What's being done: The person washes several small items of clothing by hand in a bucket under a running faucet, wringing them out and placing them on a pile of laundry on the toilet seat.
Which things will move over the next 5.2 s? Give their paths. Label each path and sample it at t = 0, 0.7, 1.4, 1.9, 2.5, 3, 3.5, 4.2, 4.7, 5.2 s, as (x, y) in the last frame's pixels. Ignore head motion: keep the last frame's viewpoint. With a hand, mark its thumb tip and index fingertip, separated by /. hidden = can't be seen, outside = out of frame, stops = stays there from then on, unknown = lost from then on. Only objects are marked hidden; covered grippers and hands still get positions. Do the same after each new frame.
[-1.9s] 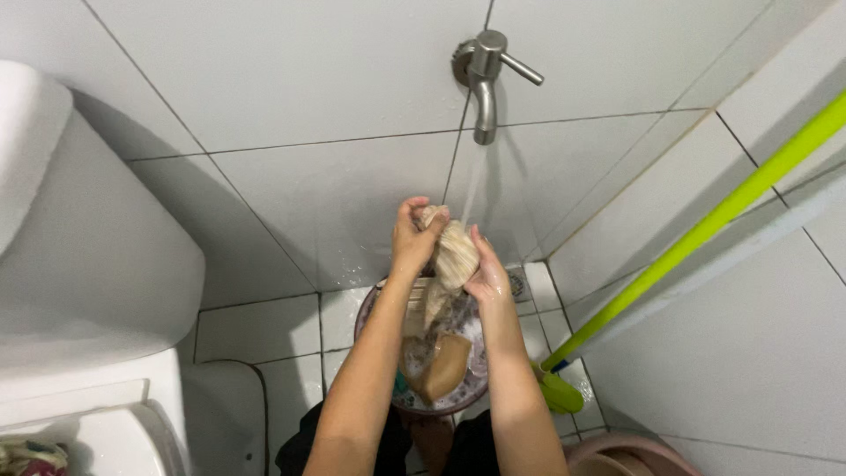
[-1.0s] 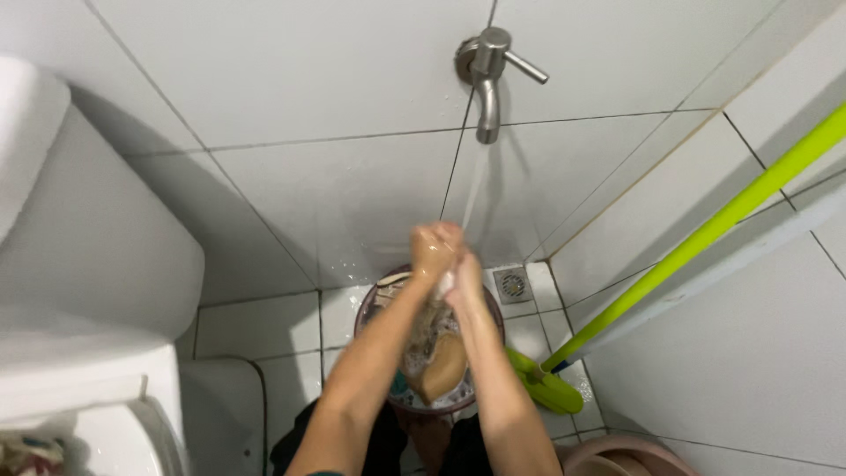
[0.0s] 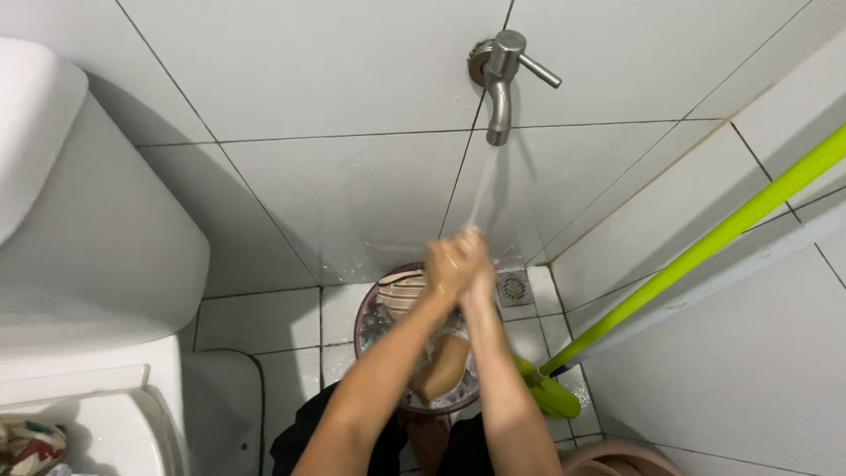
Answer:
cream striped bra: (467, 251) (502, 244) (457, 263) (463, 260) (468, 243) (488, 234) (478, 226) (478, 258) (470, 280) (483, 274)
left hand: (482, 233)/(472, 251) (466, 276)/(463, 267) (470, 213)/(463, 201) (488, 263)/(492, 238) (477, 243)/(477, 241) (476, 299)/(471, 204) (470, 254)/(465, 220) (478, 283)/(475, 269) (475, 289)/(468, 264) (472, 247)/(502, 238)
right hand: (479, 236)/(468, 239) (550, 226)/(522, 217) (446, 278)/(454, 228) (436, 265)/(442, 241) (443, 253)/(453, 244) (472, 232)/(469, 219) (457, 236)/(512, 206) (464, 236)/(466, 238) (486, 238)/(486, 247) (520, 247)/(502, 228)

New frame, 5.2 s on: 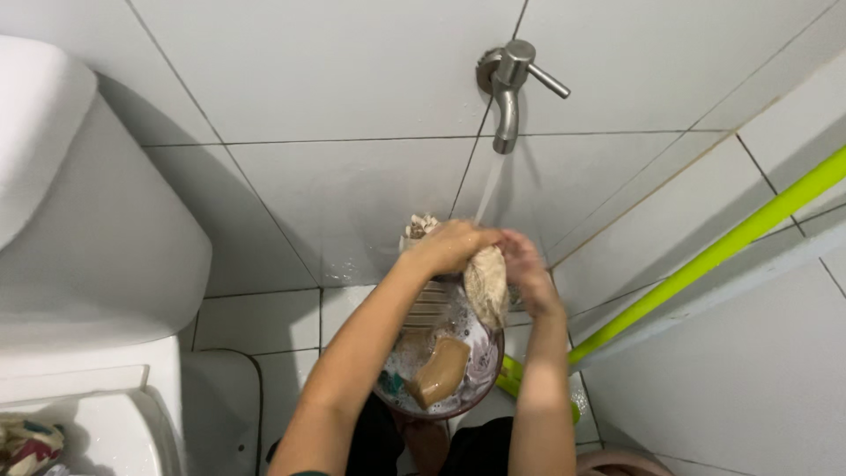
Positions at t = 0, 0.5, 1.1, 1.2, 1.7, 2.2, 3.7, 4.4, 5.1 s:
cream striped bra: (482, 278) (492, 264) (483, 238) (477, 246) (461, 272) (447, 285) (451, 271) (417, 315) (443, 242)
left hand: (473, 251)/(503, 243) (453, 258)/(474, 249) (468, 217)/(466, 213) (475, 240)/(477, 241) (422, 224)/(476, 211) (484, 254)/(490, 241) (407, 304)/(426, 293) (454, 273)/(452, 272) (407, 304)/(373, 237)
right hand: (521, 253)/(504, 233) (480, 273)/(479, 245) (469, 246)/(470, 222) (456, 253)/(454, 232) (465, 272)/(447, 254) (447, 253)/(444, 248) (431, 293)/(421, 267) (414, 278)/(423, 259) (410, 256)/(405, 241)

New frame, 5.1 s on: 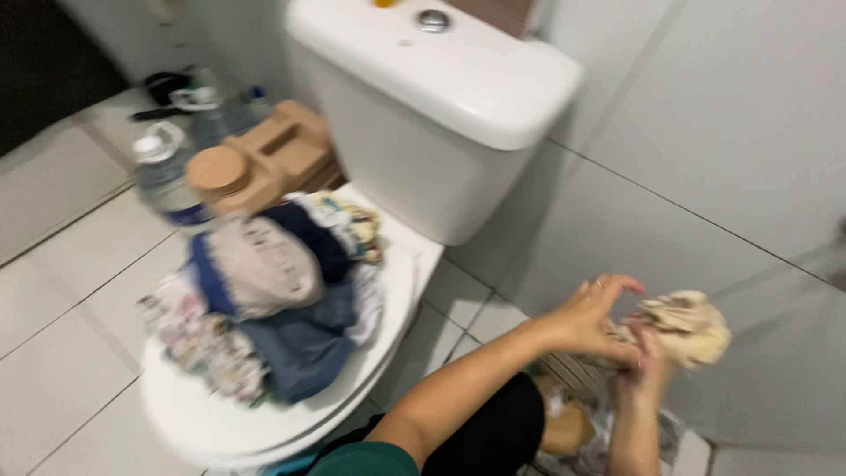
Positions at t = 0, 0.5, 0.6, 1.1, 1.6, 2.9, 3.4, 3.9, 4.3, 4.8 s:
cream striped bra: (681, 331) (527, 352) (477, 386) (373, 346) (344, 240) (323, 350) stops
plain tan bra: (566, 426) (566, 426) (566, 426) (566, 426) (566, 426) (566, 426) (576, 431) (674, 378) (759, 354) (725, 367)
left hand: (642, 352)/(640, 284) (438, 423)/(465, 328) (381, 445)/(429, 358) (234, 432)/(260, 363) (245, 167)/(286, 154) (615, 397)/(621, 382) (570, 461)/(561, 416) (695, 390)/(679, 379) (762, 357)/(748, 310) (750, 377)/(726, 371)
right hand: (648, 320)/(645, 306) (562, 418)/(538, 319) (503, 438)/(512, 314) (394, 411)/(395, 367) (382, 270)/(382, 246) (678, 380)/(683, 368) (669, 387)/(677, 380) (722, 385)/(713, 374) (770, 387)/(738, 347) (729, 378)/(712, 365)

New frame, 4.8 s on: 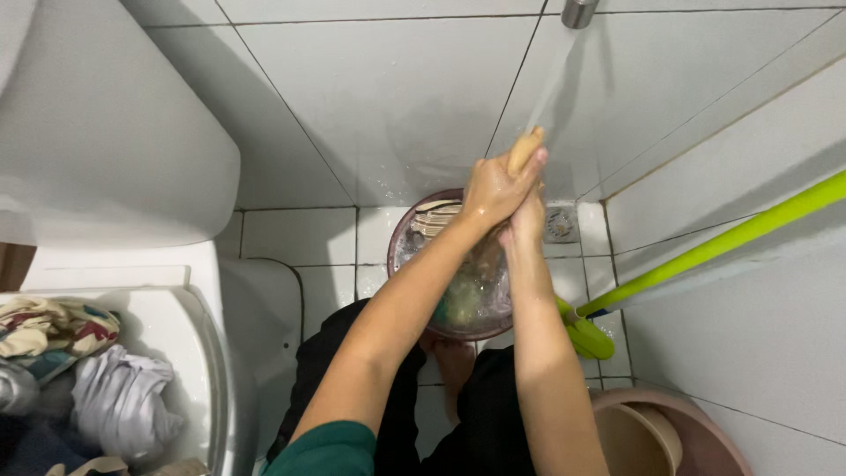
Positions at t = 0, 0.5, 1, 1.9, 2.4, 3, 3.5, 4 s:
plain tan bra: (522, 161) (491, 172) (510, 184) (513, 178) (524, 184) (548, 182) (534, 182) (528, 190)
left hand: (541, 158)/(530, 161) (496, 137)/(461, 116) (531, 141)/(527, 165) (506, 146)/(499, 128) (526, 156)/(524, 183) (493, 201)/(496, 186) (563, 203)/(535, 204) (511, 161)/(508, 175)
right hand: (536, 166)/(521, 162) (515, 158)/(510, 155) (542, 164)/(526, 160) (547, 159)/(535, 149) (527, 171)/(516, 174) (645, 178)/(612, 152) (552, 171)/(528, 177) (517, 176)/(521, 185)

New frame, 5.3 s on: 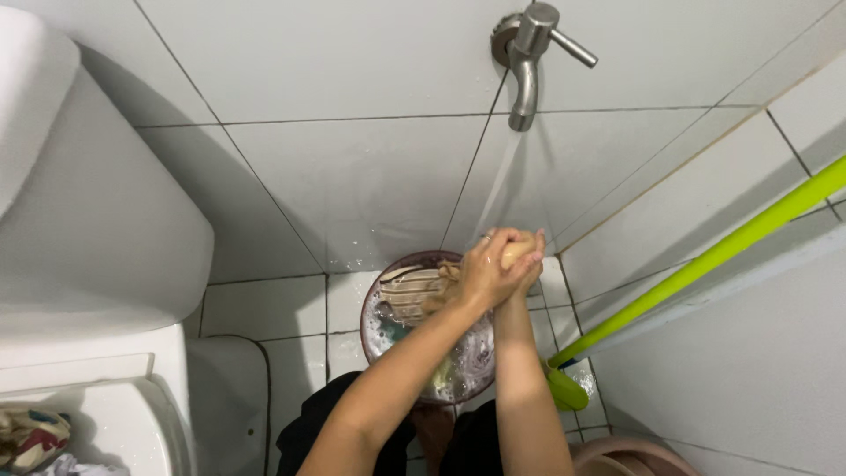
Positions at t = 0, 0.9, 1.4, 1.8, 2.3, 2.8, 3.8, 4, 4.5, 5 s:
plain tan bra: (512, 253) (490, 243) (479, 262) (471, 235) (487, 235) (480, 249) (474, 243) (475, 239) (502, 234) (483, 236)
left hand: (526, 251)/(512, 234) (479, 294)/(485, 213) (454, 261)/(464, 222) (474, 244)/(475, 201) (469, 212)/(475, 205) (451, 216)/(490, 200) (490, 229)/(489, 226) (483, 223)/(481, 225) (449, 235)/(468, 237) (449, 206)/(460, 200)
right hand: (531, 230)/(512, 235) (500, 235)/(507, 215) (489, 298)/(498, 223) (459, 258)/(465, 227) (464, 246)/(464, 236) (485, 246)/(463, 240) (477, 231)/(461, 232) (478, 227)/(469, 228) (487, 227)/(489, 229) (453, 250)/(451, 235)

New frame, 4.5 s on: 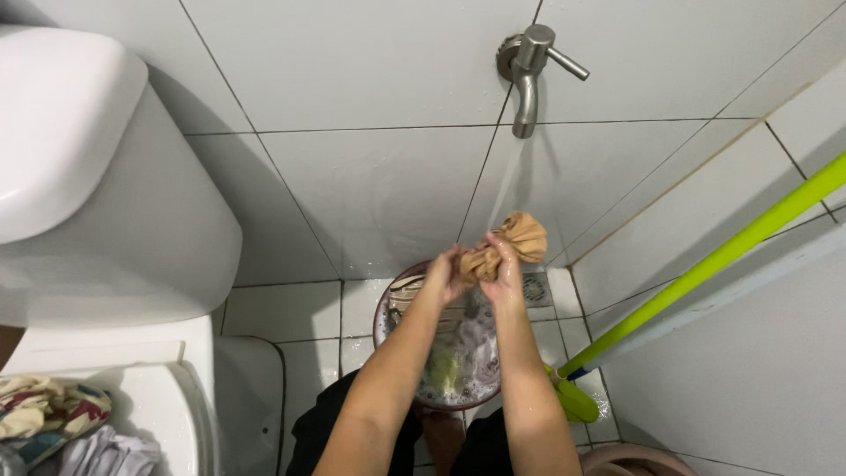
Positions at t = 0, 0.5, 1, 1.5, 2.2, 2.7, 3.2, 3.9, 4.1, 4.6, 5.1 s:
plain tan bra: (510, 245) (491, 246) (490, 253) (465, 260) (464, 284) (443, 264) outside hidden outside outside outside
left hand: (458, 246)/(477, 248) (458, 217)/(469, 212) (445, 214)/(464, 208) (483, 268)/(480, 248) (479, 283)/(480, 265) (448, 301)/(408, 231) outside unknown
right hand: (495, 237)/(497, 239) (463, 259)/(460, 245) (483, 256)/(472, 256) (446, 278)/(453, 285) (452, 276)/(450, 274) (443, 293)/(446, 281) outside/(173, 409) outside outside outside (318, 385)/(336, 324)

